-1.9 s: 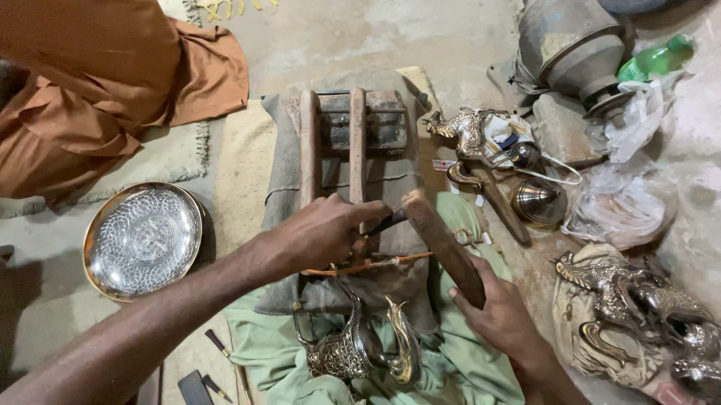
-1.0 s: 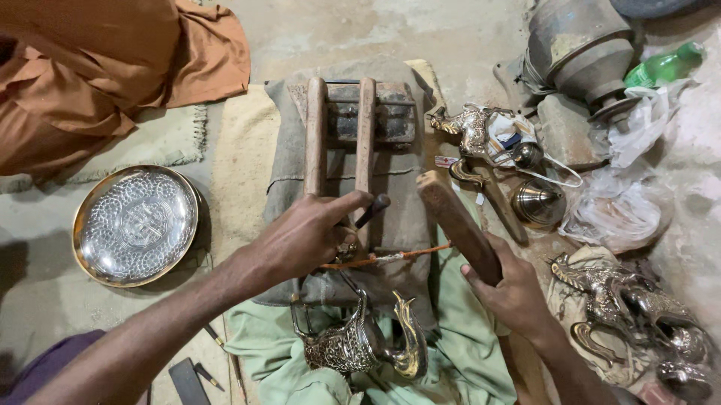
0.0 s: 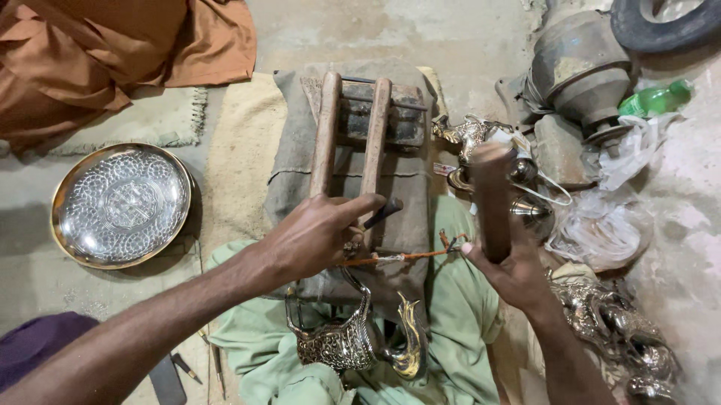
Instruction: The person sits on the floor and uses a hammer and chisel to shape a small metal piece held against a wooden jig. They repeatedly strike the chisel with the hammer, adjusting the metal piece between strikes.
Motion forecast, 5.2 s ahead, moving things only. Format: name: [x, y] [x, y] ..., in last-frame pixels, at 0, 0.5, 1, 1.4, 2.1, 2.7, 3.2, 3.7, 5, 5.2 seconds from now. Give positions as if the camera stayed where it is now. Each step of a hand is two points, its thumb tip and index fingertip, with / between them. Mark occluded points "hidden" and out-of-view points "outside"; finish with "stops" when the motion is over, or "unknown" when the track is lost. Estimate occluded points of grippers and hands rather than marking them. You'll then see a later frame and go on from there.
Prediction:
wooden mallet stick: [492, 202] [452, 220] [472, 219] [482, 220] [458, 224] [533, 170] [457, 206] [465, 204] [543, 176] [563, 174]
left hand: [358, 241]/[381, 199] [358, 236]/[386, 200] [355, 233]/[390, 204] [356, 229]/[396, 200] [354, 227]/[393, 202] [354, 236]/[375, 190] [349, 239]/[380, 193] [351, 240]/[387, 200] [348, 234]/[394, 198] [356, 240]/[392, 203]
right hand: [473, 249]/[487, 221] [468, 250]/[484, 222] [467, 254]/[482, 230] [469, 260]/[484, 241] [475, 252]/[492, 224] [477, 221]/[492, 195] [484, 227]/[497, 200] [491, 232]/[499, 204] [489, 216]/[512, 185] [497, 213]/[512, 184]

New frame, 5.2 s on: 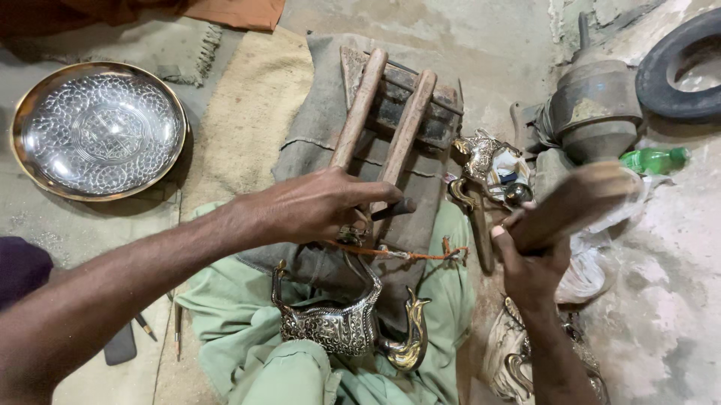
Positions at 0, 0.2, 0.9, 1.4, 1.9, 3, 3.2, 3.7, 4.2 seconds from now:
wooden mallet stick: [567, 209] [490, 206] [553, 189] [512, 191] [478, 200] [496, 192] [486, 193] [478, 184] [490, 143]
dark metal chisel: [393, 210] [381, 197] [386, 196] [386, 199] [389, 201] [393, 197] [392, 198] [383, 191] [387, 186]
left hand: [359, 228]/[405, 200] [358, 221]/[394, 186] [357, 222]/[391, 181] [354, 221]/[394, 186] [360, 220]/[401, 186] [364, 212]/[407, 188] [361, 211]/[408, 189] [360, 211]/[394, 175] [368, 211]/[397, 164]
right hand: [494, 231]/[517, 207] [496, 231]/[512, 203] [511, 211]/[530, 189] [509, 215]/[535, 189] [521, 219]/[525, 198] [524, 210]/[534, 189] [535, 202]/[541, 180] [522, 196]/[524, 165] [520, 159]/[533, 138]

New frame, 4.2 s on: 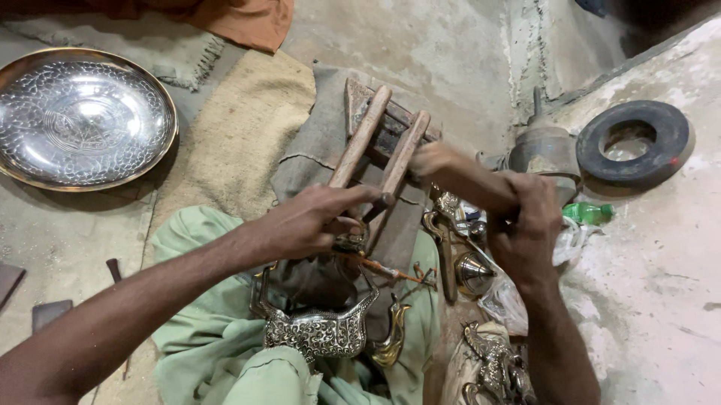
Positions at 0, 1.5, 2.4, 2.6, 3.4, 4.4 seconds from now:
wooden mallet stick: [467, 180] [506, 250] [517, 263] [500, 259] [477, 261] [433, 309]
dark metal chisel: [377, 208] [385, 232] [391, 241] [391, 242] [390, 246] [236, 239]
left hand: [356, 230]/[390, 189] [348, 238]/[403, 218] [343, 239]/[404, 225] [342, 242]/[406, 228] [349, 246]/[409, 233] [252, 241]/[259, 245]
right hand: [491, 197]/[504, 180] [486, 278]/[511, 258] [493, 286]/[524, 264] [492, 284]/[522, 263] [495, 283]/[519, 267] [393, 336]/[411, 314]

